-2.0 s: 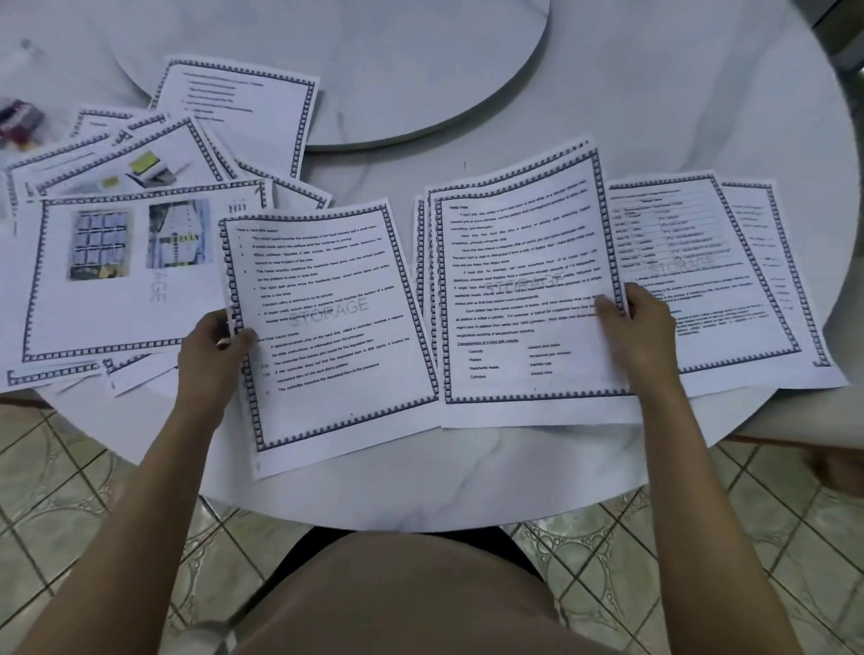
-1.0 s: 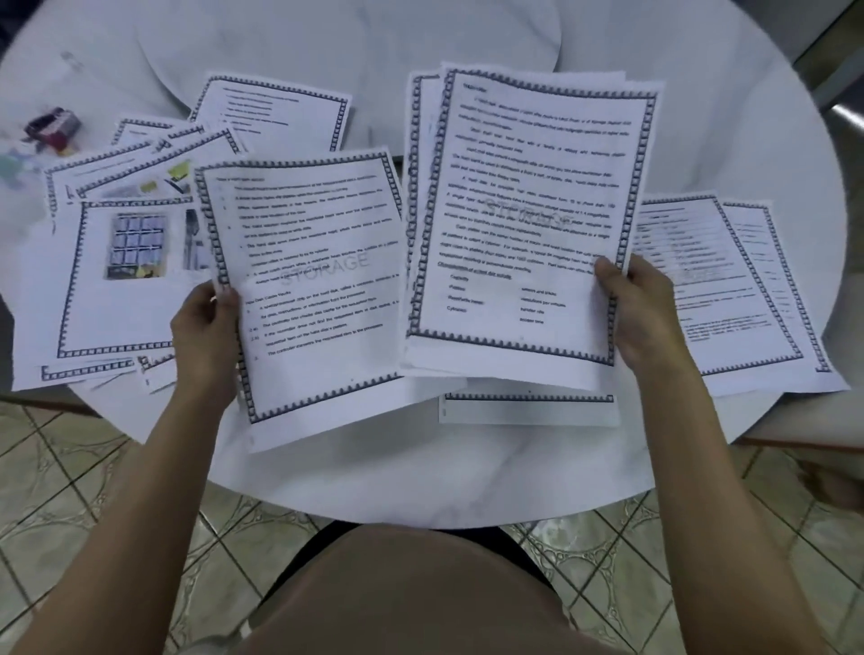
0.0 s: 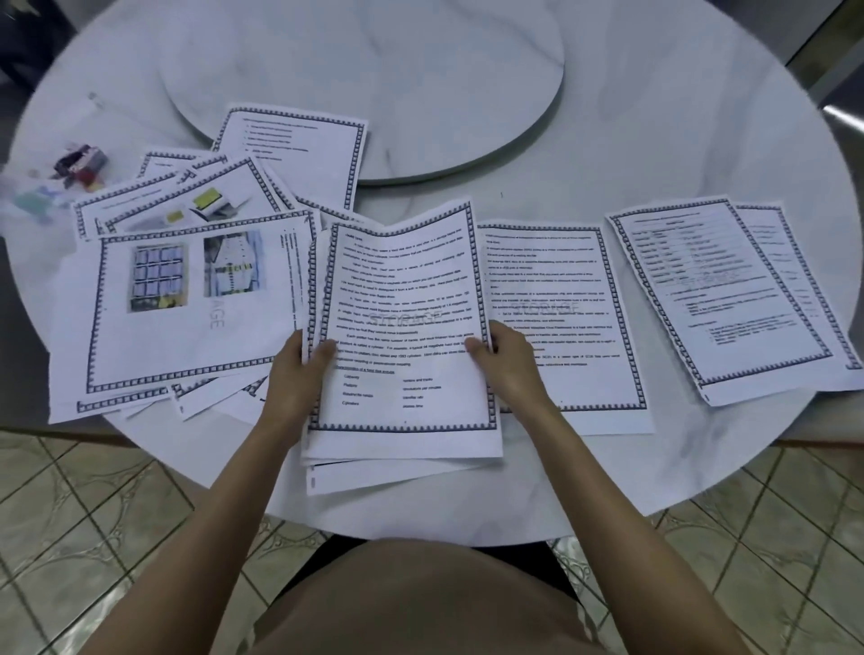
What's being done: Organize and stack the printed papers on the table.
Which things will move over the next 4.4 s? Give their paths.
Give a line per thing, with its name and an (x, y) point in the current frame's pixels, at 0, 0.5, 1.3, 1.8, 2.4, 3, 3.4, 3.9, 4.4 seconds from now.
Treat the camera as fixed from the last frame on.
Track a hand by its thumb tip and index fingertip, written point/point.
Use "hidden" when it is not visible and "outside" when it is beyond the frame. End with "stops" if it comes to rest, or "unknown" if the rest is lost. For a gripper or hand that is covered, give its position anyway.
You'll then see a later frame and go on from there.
text sheet with numbered lines: (354, 470) (392, 488) hidden hidden hidden hidden hidden hidden hidden
text pages with two-column list: (402, 328) (425, 331) (485, 298) (571, 282) (532, 337) (526, 333) (527, 336) (477, 374) (555, 453)
pages with storage terms table: (713, 290) (713, 290) (713, 290) (723, 290) (729, 291) (755, 261) (700, 245) (589, 290) (558, 310)
left hand: (328, 335)/(327, 323) (338, 341)/(342, 335) (446, 244)/(461, 237) (501, 277)/(518, 269) (472, 340)/(467, 333) (463, 342)/(468, 332) (464, 343)/(465, 334) (462, 346)/(466, 334) (462, 335)/(469, 343)
right hand: (470, 333)/(465, 328) (493, 332)/(486, 327) (717, 266)/(719, 256) (761, 292)/(829, 277) (765, 293)/(819, 279) (806, 266)/(795, 255) (747, 261)/(733, 248) (642, 294)/(633, 279) (608, 310)/(610, 303)

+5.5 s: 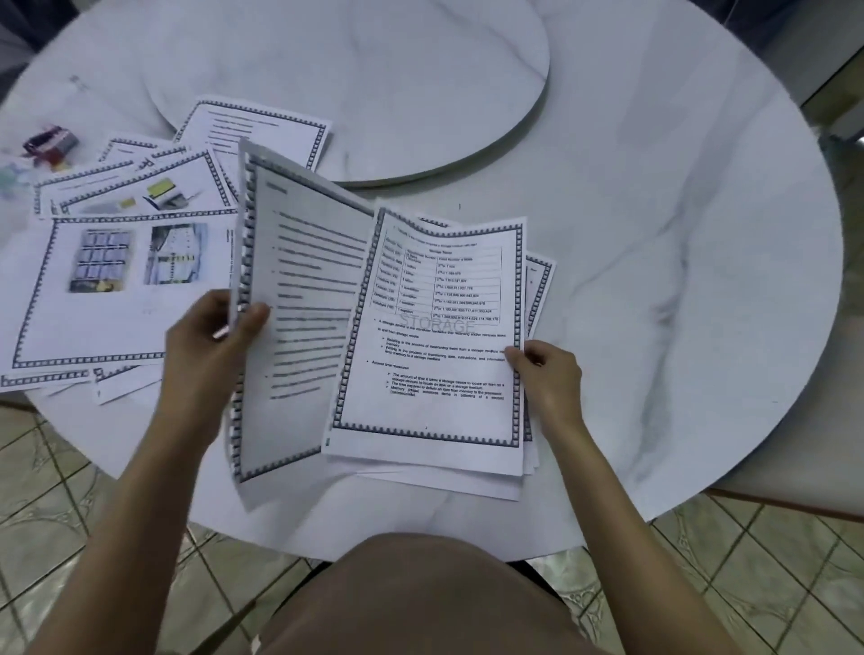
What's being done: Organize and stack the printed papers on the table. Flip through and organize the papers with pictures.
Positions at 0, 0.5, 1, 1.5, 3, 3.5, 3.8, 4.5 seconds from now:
bulleted storage text pages: (297, 311) (297, 202) (430, 352) (438, 369) (486, 214) (487, 225) (481, 244) (537, 323)
left hand: (263, 302)/(264, 304) (204, 140)/(217, 130) (366, 303)/(361, 303) (369, 312)/(334, 290) (401, 240)/(395, 222) (395, 289)/(395, 274) (388, 316)/(392, 296) (418, 367)/(422, 356)
right hand: (507, 346)/(514, 369) (511, 348)/(511, 363) (534, 345)/(525, 342) (506, 338)/(529, 336) (577, 245)/(575, 232) (546, 283)/(548, 263) (533, 311)/(533, 288) (617, 345)/(618, 340)

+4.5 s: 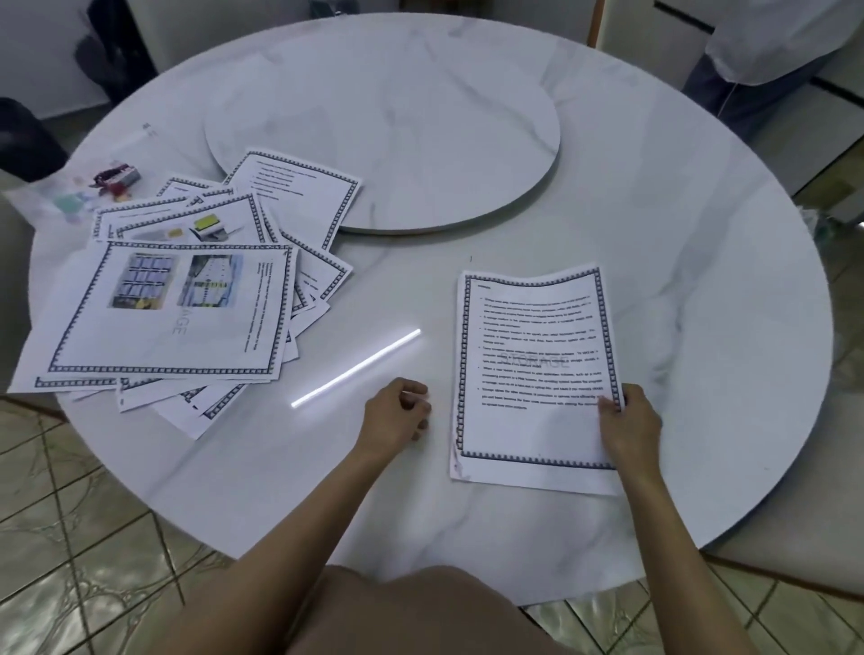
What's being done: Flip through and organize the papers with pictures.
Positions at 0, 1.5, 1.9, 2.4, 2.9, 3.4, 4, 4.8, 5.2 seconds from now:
sheet with two photos: (178, 309) (178, 309) (178, 309) (178, 309) (189, 311) (199, 314) (173, 278) (157, 212) (167, 212)
left hand: (420, 403)/(425, 393) (296, 411)/(306, 388) (164, 410)/(181, 388) (76, 369)/(98, 348) (139, 271)/(154, 248) (151, 272)/(171, 239) (97, 231)/(104, 232) (66, 212)/(66, 212) (72, 205)/(79, 202)
right hand: (611, 399)/(613, 394) (504, 368)/(503, 352) (379, 379)/(383, 364) (281, 390)/(290, 372) (278, 358)/(290, 340) (254, 322)/(284, 314) (218, 273)/(256, 254) (198, 250)/(195, 256) (207, 232)/(213, 245)

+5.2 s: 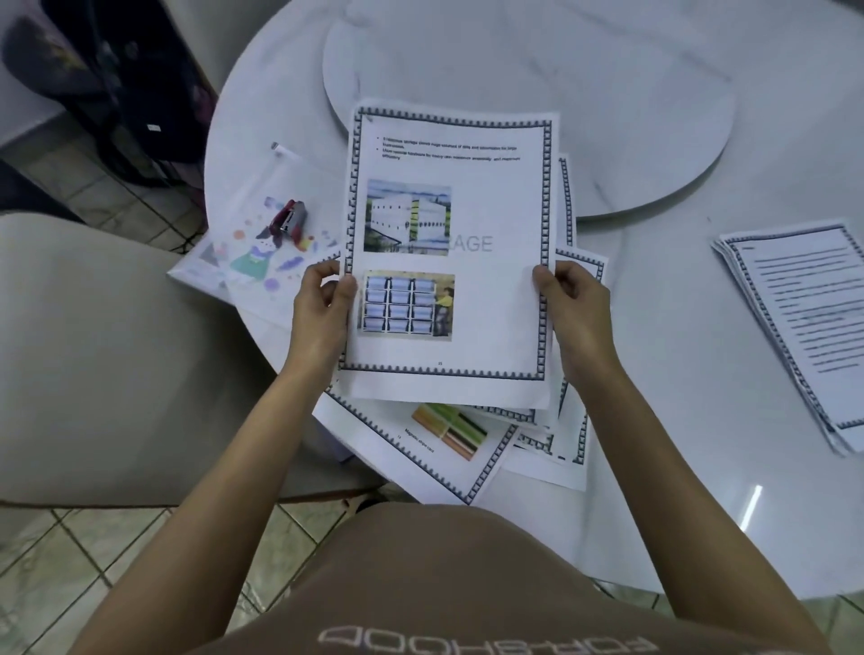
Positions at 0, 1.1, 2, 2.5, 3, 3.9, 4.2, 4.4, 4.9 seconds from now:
sheet with two photos: (450, 251) (678, 290) (727, 302) (709, 298) (704, 300) (653, 305) (659, 314) (673, 328) (673, 362)
sheet with smart card and microfilm pictures: (506, 411) (434, 316) (421, 305) (428, 354) (415, 379) (420, 365) (382, 324) (367, 315) (370, 311)
left hand: (345, 272)/(346, 266) (357, 321)/(316, 290) (324, 255)/(325, 243) (322, 259)/(289, 232) (310, 328)/(306, 311) (360, 375)/(361, 352) (303, 325)/(308, 313) (311, 320)/(304, 303) (301, 322)/(300, 301)
right hand: (538, 266)/(530, 278) (732, 316)/(732, 305) (773, 343)/(775, 338) (757, 337)/(754, 332) (745, 347)/(752, 333) (698, 350)/(701, 343) (698, 356)/(701, 349) (717, 368)/(719, 362) (740, 384)/(735, 380)

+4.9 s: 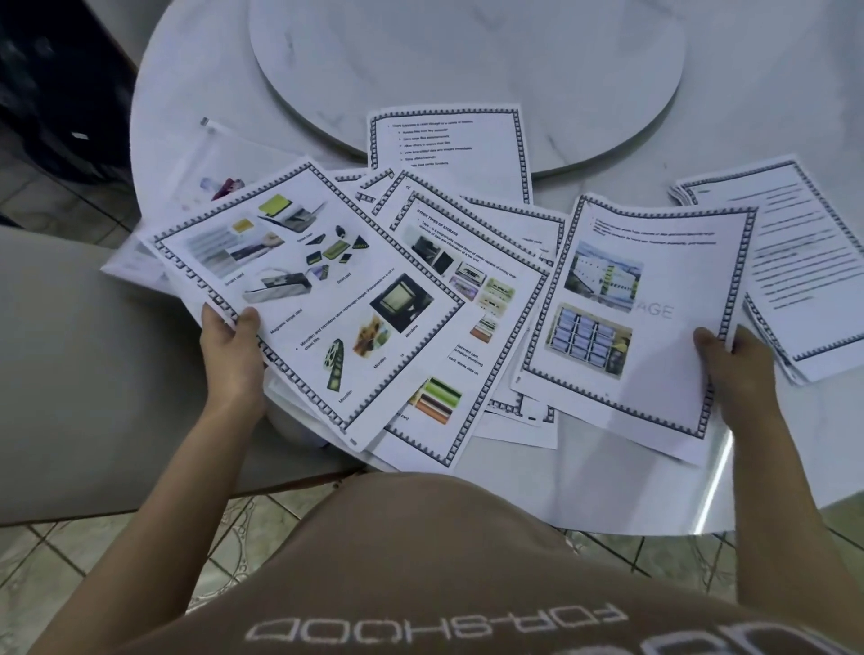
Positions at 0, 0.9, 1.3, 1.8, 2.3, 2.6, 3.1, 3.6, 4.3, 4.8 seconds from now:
sheet with two photos: (637, 313) (592, 299) (628, 296) (638, 280) (559, 148) hidden hidden hidden hidden hidden
sheet with smart card and microfilm pictures: (317, 288) (498, 225) (533, 234) (520, 324) (535, 293) (593, 198) (591, 204) (616, 307) stops
sheet with tape and stripe card pictures: (445, 344) (445, 344) (445, 344) (445, 344) (445, 344) (445, 344) (445, 344) (445, 344) (413, 327) (415, 321)
left hand: (248, 307)/(244, 285) (490, 152)/(520, 133) (508, 170)/(531, 157) (452, 285)/(449, 270) (456, 257)/(466, 241) (474, 187)/(475, 170) (462, 240)/(470, 235) (330, 280)/(319, 262) (361, 307)/(327, 268) (369, 309)/(331, 274)
right hand: (700, 327)/(696, 324) (639, 311)/(633, 307) (633, 312)/(623, 301) (604, 323)/(590, 313) (606, 292)/(600, 277) (653, 232)/(666, 214) (640, 263)/(640, 262) (666, 344)/(659, 344) (665, 346)/(661, 351) (664, 347)/(658, 344)

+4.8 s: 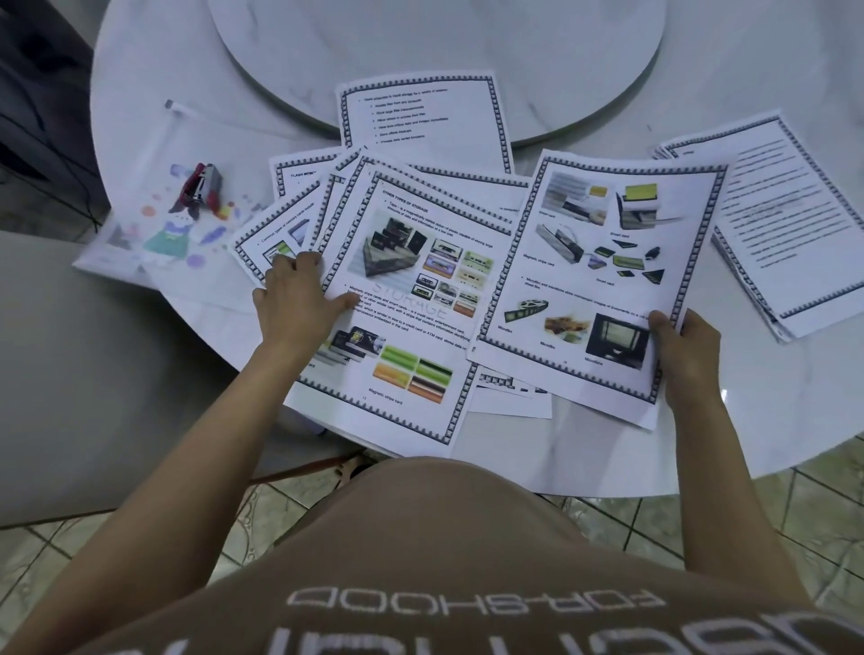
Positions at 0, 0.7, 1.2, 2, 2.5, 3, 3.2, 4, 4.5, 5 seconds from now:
sheet with smart card and microfilm pictures: (598, 273) (599, 274) (602, 273) (680, 288) (681, 261) (697, 220) (692, 217) (673, 230) (668, 232) (671, 221)
sheet with tape and stripe card pictures: (402, 300) (404, 285) (430, 205) (610, 273) (618, 306) (599, 285) (588, 285) (554, 292) (551, 295) (560, 291)
sheet with blue table: hidden hidden (394, 288) (394, 288) (394, 288) (394, 288) (394, 288) (369, 302) (346, 255) (381, 217)
left hand: (354, 291)/(313, 256) (315, 237)/(310, 236) (279, 174)/(288, 162) (455, 240)/(455, 241) (503, 277)/(500, 284) (457, 279)/(454, 267) (379, 277)/(384, 263) (303, 266)/(296, 249) (268, 189)/(268, 180) (321, 121)/(325, 112)
right hand: (652, 312)/(647, 309) (652, 311)/(648, 308) (655, 311)/(649, 308) (669, 321)/(655, 309) (669, 309)/(644, 309) (654, 311)/(645, 304) (650, 311)/(640, 303) (621, 327)/(614, 320) stops

